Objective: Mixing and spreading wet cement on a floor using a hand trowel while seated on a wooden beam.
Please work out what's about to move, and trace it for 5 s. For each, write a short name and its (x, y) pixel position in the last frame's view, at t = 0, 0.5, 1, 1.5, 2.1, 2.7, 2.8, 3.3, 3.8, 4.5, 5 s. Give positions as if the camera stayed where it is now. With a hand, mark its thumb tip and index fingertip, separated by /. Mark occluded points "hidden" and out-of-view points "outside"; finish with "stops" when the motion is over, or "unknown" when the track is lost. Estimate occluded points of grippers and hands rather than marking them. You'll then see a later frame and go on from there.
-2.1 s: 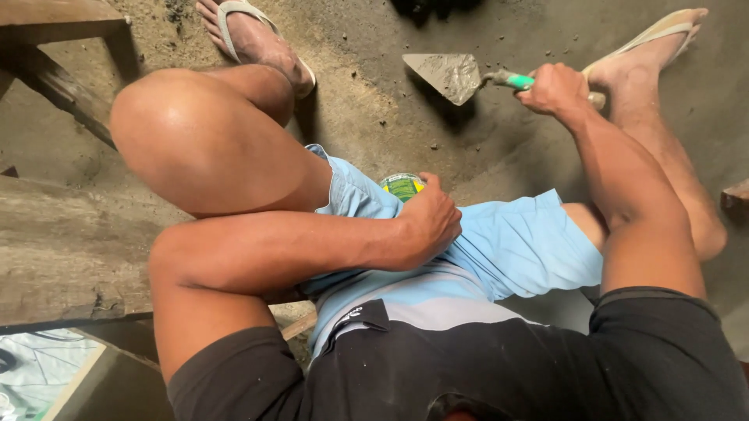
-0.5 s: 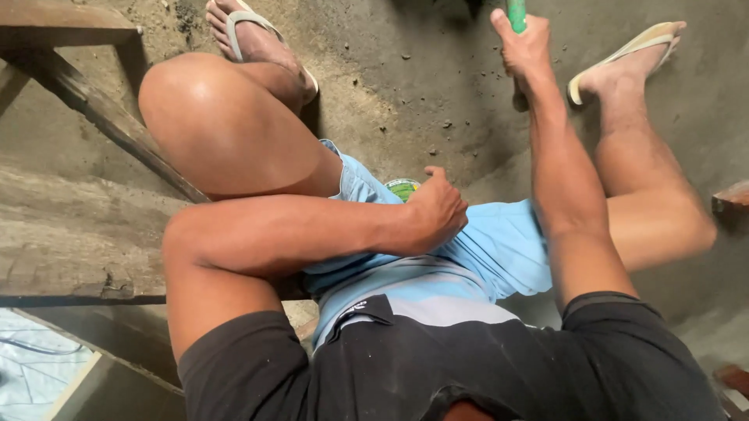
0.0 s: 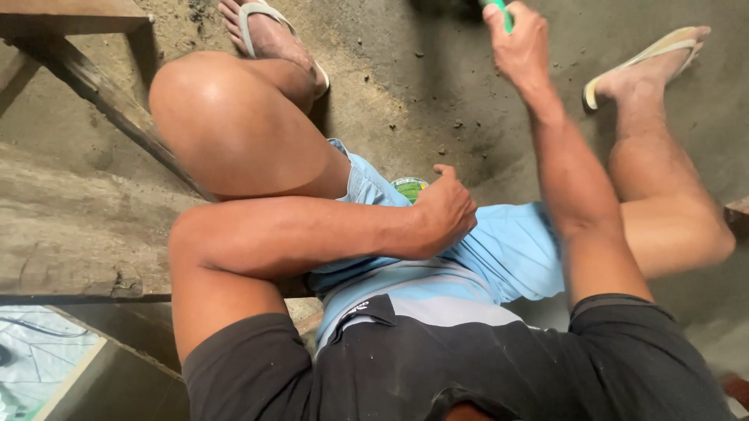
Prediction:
hand trowel with green handle: (496, 9) (517, 18) (532, 24) (567, 38) (490, 17) outside outside (522, 2) outside (433, 40) outside

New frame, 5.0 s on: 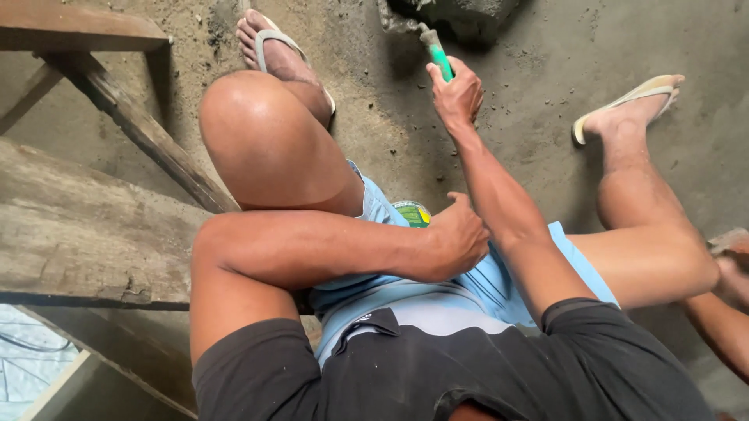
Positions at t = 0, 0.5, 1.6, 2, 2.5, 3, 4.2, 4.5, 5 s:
hand trowel with green handle: (428, 37) (473, 6) (517, 59) (615, 37) (606, 16) outside (521, 52) (507, 64) (517, 87)
left hand: (471, 244)/(469, 245) (472, 244)/(473, 241) (454, 236)/(452, 234) (448, 226)/(444, 222) (456, 225)/(452, 218) (467, 221)/(464, 211) (458, 239)/(458, 225) stops
right hand: (431, 62)/(435, 67) (481, 5)/(457, 33) (483, 71)/(491, 98) (593, 32)/(607, 38) (580, 34)/(597, 44) (576, 21)/(571, 14) (504, 88)/(508, 86) (485, 103)/(490, 102) (483, 112)/(490, 111)

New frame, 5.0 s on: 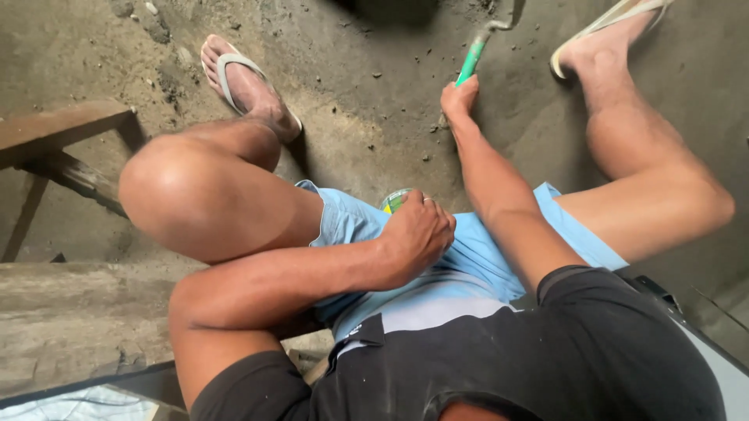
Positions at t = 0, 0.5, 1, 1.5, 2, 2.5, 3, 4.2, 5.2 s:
hand trowel with green handle: (480, 42) (491, 60) (475, 33) (489, 28) (491, 30) (462, 34) (493, 2) (496, 47) (413, 12)
right hand: (452, 78)/(460, 75) (457, 90)/(460, 89) (444, 74)/(444, 70) (464, 59)/(466, 57) (466, 59)/(469, 59) (446, 39)/(455, 56) (526, 21)/(533, 12) (547, 55)/(558, 51) (422, 42)/(448, 51)

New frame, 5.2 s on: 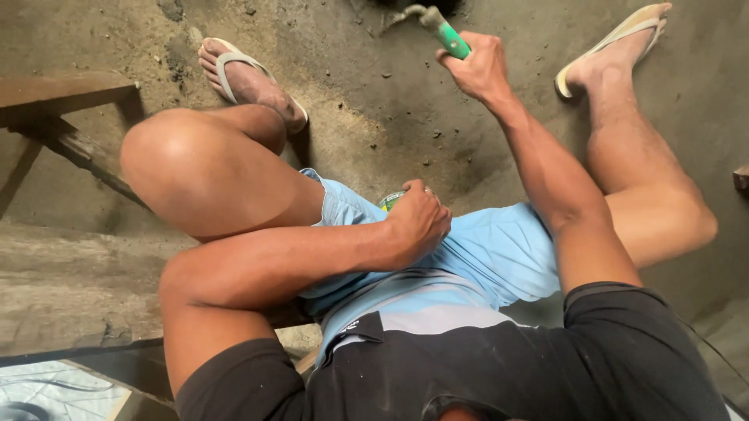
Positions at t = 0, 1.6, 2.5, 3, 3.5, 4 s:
hand trowel with green handle: (433, 21) hidden (406, 22) (361, 23) (412, 4) (570, 19)
left hand: (438, 222)/(435, 213) (434, 223)/(432, 223) (435, 226)/(435, 227) (435, 230)/(438, 226) (431, 229)/(433, 228) (436, 221)/(434, 221)

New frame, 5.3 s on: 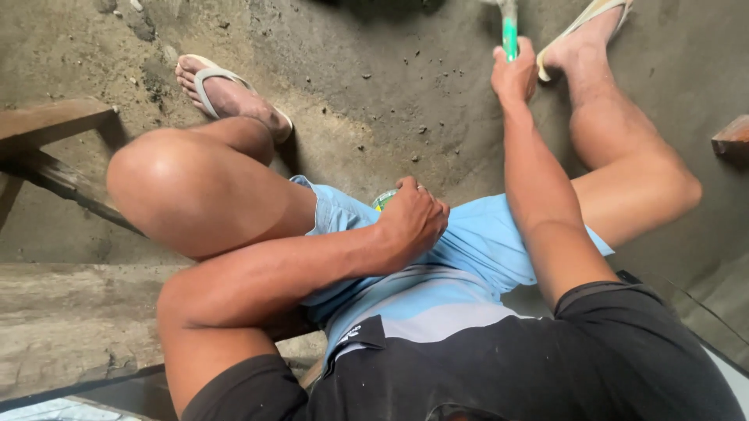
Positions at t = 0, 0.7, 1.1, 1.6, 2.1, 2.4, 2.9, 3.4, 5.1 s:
hand trowel with green handle: (509, 21) (473, 4) outside (352, 14) (412, 20) (467, 17) (444, 23) (492, 14) outside
right hand: (497, 48)/(507, 47) (458, 32)/(466, 37) (385, 18)/(392, 19) (354, 34)/(355, 65) (416, 29)/(415, 54) outside/(460, 29) (453, 7)/(441, 39) (481, 24)/(498, 30) outside

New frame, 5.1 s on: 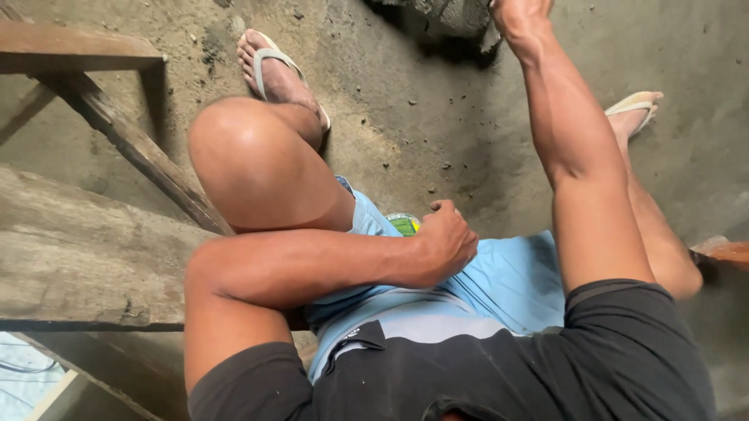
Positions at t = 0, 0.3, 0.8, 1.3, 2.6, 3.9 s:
hand trowel with green handle: (491, 33) (547, 35) (510, 104) (476, 82) (530, 100) (518, 97)
left hand: (460, 246)/(452, 240) (454, 246)/(453, 244) (452, 247)/(450, 239) (453, 239)/(449, 235) (453, 242)/(447, 241) (442, 257)/(443, 253)
right hand: (525, 2)/outside (543, 54)/(556, 34) (473, 131)/(474, 144) (449, 93)/(461, 113) (520, 105)/(523, 129) (558, 119)/(566, 111)

